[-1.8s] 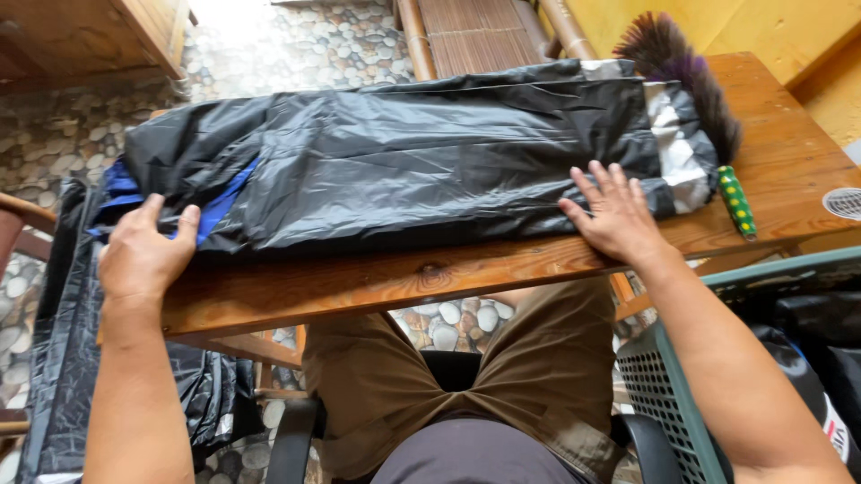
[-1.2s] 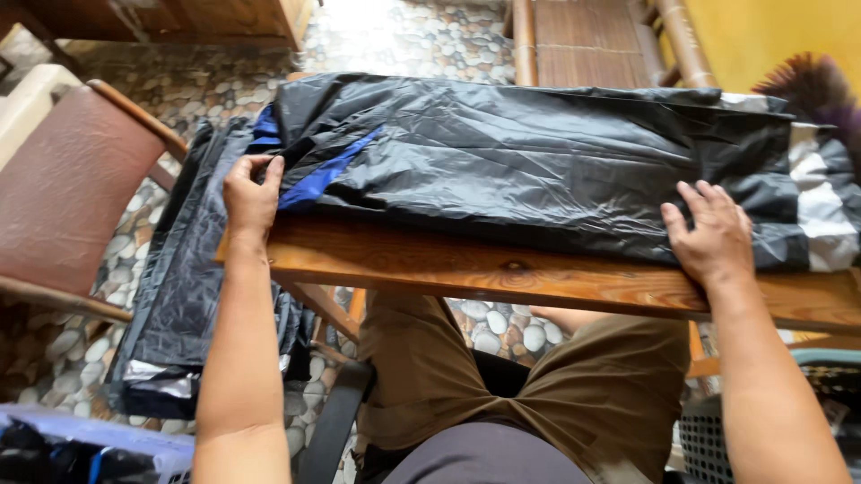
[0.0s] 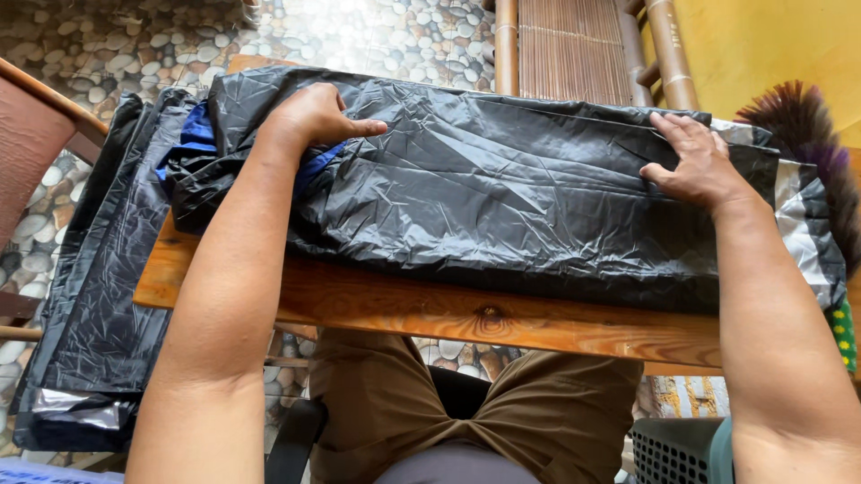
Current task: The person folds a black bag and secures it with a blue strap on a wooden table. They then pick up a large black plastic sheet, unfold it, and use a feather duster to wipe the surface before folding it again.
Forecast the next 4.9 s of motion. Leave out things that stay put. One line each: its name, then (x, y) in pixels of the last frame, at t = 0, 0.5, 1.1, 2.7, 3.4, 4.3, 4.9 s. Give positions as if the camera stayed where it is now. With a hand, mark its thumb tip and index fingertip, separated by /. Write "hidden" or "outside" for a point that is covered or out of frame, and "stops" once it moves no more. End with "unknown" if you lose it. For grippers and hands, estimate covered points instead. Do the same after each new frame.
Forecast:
black raincoat with blue panel and silver stripe: (498, 188) (495, 180) (490, 184) (469, 245) (464, 256) (483, 254) (462, 220)
left hand: (388, 138)/(328, 121) (383, 125)/(386, 102) (352, 196)/(293, 181) (301, 438)/(355, 414) (328, 429)/(360, 409) (317, 419)/(354, 407) (318, 344)/(360, 332)
right hand: (645, 175)/(652, 121) (651, 168)/(657, 132) (634, 171)/(641, 169) unknown

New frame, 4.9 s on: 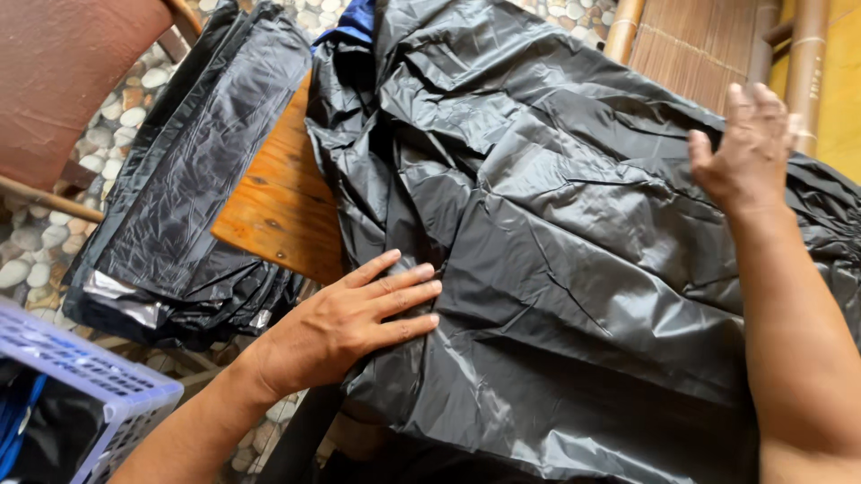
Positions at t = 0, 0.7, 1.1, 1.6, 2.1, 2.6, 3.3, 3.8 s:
black raincoat with blue panel and silver stripe: (579, 249) (582, 256) (587, 258) (592, 266) (588, 263) (587, 248) stops
left hand: (389, 328)/(435, 330) (415, 154)/(383, 137) (446, 154)/(448, 138) (449, 206)/(480, 154) (469, 198)/(447, 223) (435, 156)/(500, 230) (405, 193)/(443, 214) (456, 247)/(459, 222)
right hand: (689, 149)/(726, 100) (532, 232)/(523, 169) (527, 226)/(514, 164) (514, 244)/(509, 180) (543, 258)/(537, 232) (545, 263)/(528, 225) (550, 274)/(535, 245) (553, 264)/(538, 245)

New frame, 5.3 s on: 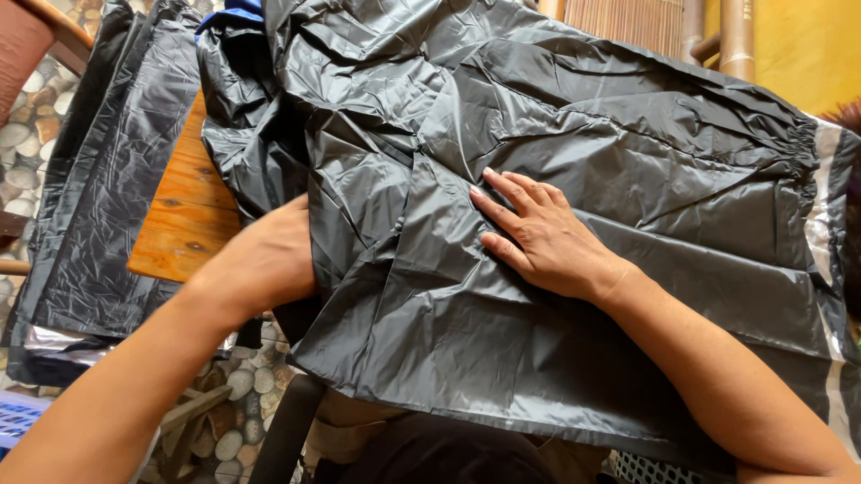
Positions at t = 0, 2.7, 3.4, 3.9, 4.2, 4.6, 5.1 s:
black raincoat with blue panel and silver stripe: (518, 222) (577, 155) (526, 144) (522, 146) (526, 143) (511, 130) (496, 132)
left hand: (320, 255)/(335, 254) (341, 16)/(329, 27) (290, 41)/(247, 63) (271, 28)/(225, 69) (253, 16)/(219, 30) (450, 129)/(436, 52) (430, 140)/(414, 83)
right hand: (483, 249)/(473, 204) outside (832, 258)/(838, 252) (821, 229)/(823, 234) (822, 214)/(825, 207) (685, 201)/(710, 152) (648, 207)/(669, 167)

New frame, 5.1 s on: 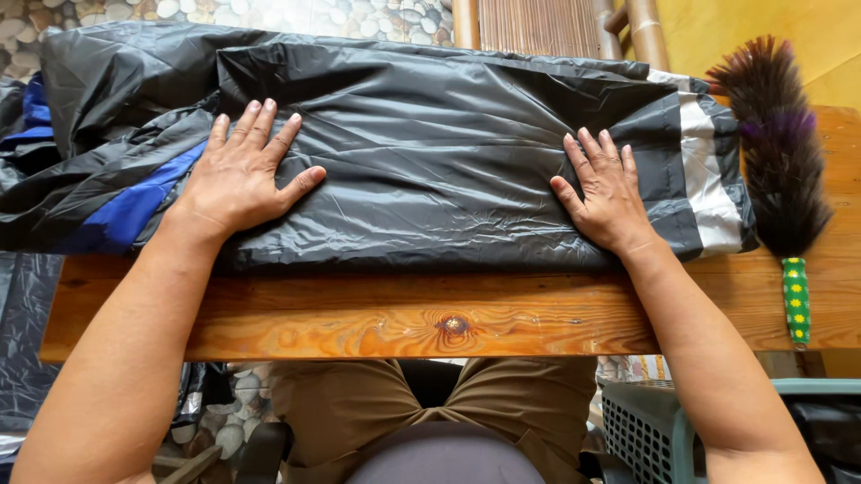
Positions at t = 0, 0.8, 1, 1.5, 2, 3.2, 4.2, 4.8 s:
black raincoat with blue panel and silver stripe: (390, 155) (396, 158) (400, 158) (396, 185) (393, 185) (406, 200) (405, 189) (404, 193)
feather duster with green handle: (780, 161) (780, 161) (780, 161) (780, 161) (780, 161) (780, 161) (780, 161) (803, 173)
left hand: (323, 180)/(296, 127) (364, 78)/(324, 58) (354, 76)/(323, 70) (350, 85)/(330, 84) (380, 75)/(358, 75) (369, 83)/(350, 91) (373, 82)/(352, 92) (377, 81)/(358, 90)
right hand: (556, 191)/(567, 147) (572, 104)/(585, 96) (567, 93)/(586, 93) (575, 110)/(594, 94) (563, 99)/(581, 106) (567, 96)/(589, 103) (784, 79)/(790, 94) (803, 270)/(829, 279)

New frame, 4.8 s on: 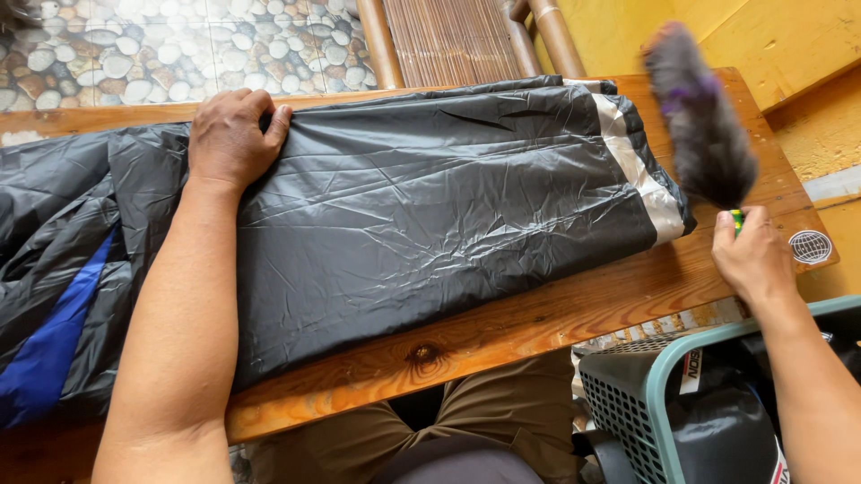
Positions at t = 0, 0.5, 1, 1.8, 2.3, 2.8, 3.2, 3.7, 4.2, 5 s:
black raincoat with blue panel and silver stripe: (343, 226) (343, 228) (339, 226) (322, 224) (322, 224) (340, 214) (360, 201) (325, 224) (325, 224) (346, 222)
feather duster with green handle: (706, 134) (447, 240) (540, 174) (524, 188) (508, 205) outside outside (537, 190) (714, 130) (693, 102)
left hand: (290, 113)/(271, 126) (290, 111)/(271, 122) (290, 113)/(270, 123) (292, 84)/(257, 68) (7, 356)/outside outside outside (93, 334)/(17, 292) (127, 218)/(53, 149) (195, 163)/(152, 112)
right hand: (723, 222)/(745, 224) (553, 359)/(539, 311) (618, 341)/(608, 291) (588, 317)/(585, 265) (521, 356)/(532, 316) outside/(204, 473) outside/(174, 461) (585, 308)/(586, 263) (740, 227)/(754, 216) (516, 133)/(509, 69)

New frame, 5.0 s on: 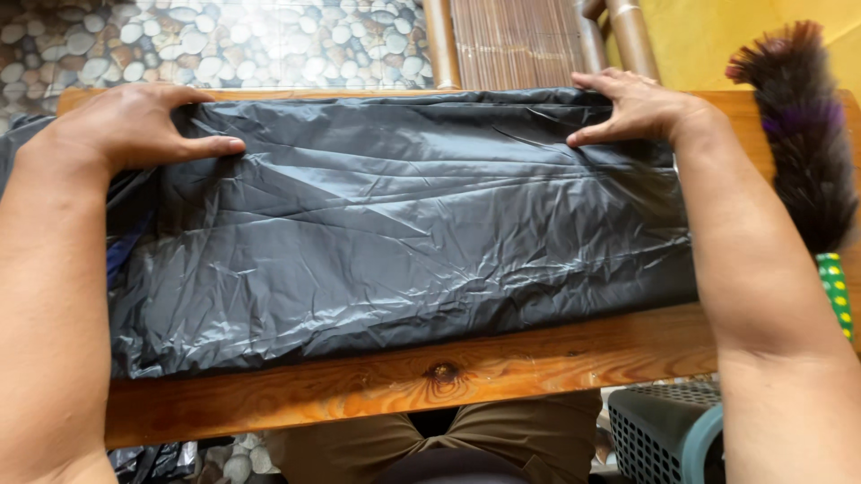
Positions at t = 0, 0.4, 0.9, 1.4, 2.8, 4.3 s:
black raincoat with blue panel and silver stripe: (383, 226) (382, 237) (387, 223) (419, 74) (392, 231) (392, 231)
feather duster with green handle: (805, 151) (805, 151) (805, 151) (805, 151) (745, 159) (666, 237)
left hand: (243, 157)/(211, 102) (248, 155)/(212, 145) (205, 144)/(213, 118) (88, 125)/(88, 65) (128, 273)/(33, 244) (112, 262)/(73, 244)
right hand: (573, 152)/(575, 80) (571, 151)/(581, 122) (599, 131)/(616, 131) (782, 129)/(765, 128) (708, 240)/(712, 244) (597, 360)/(594, 345)

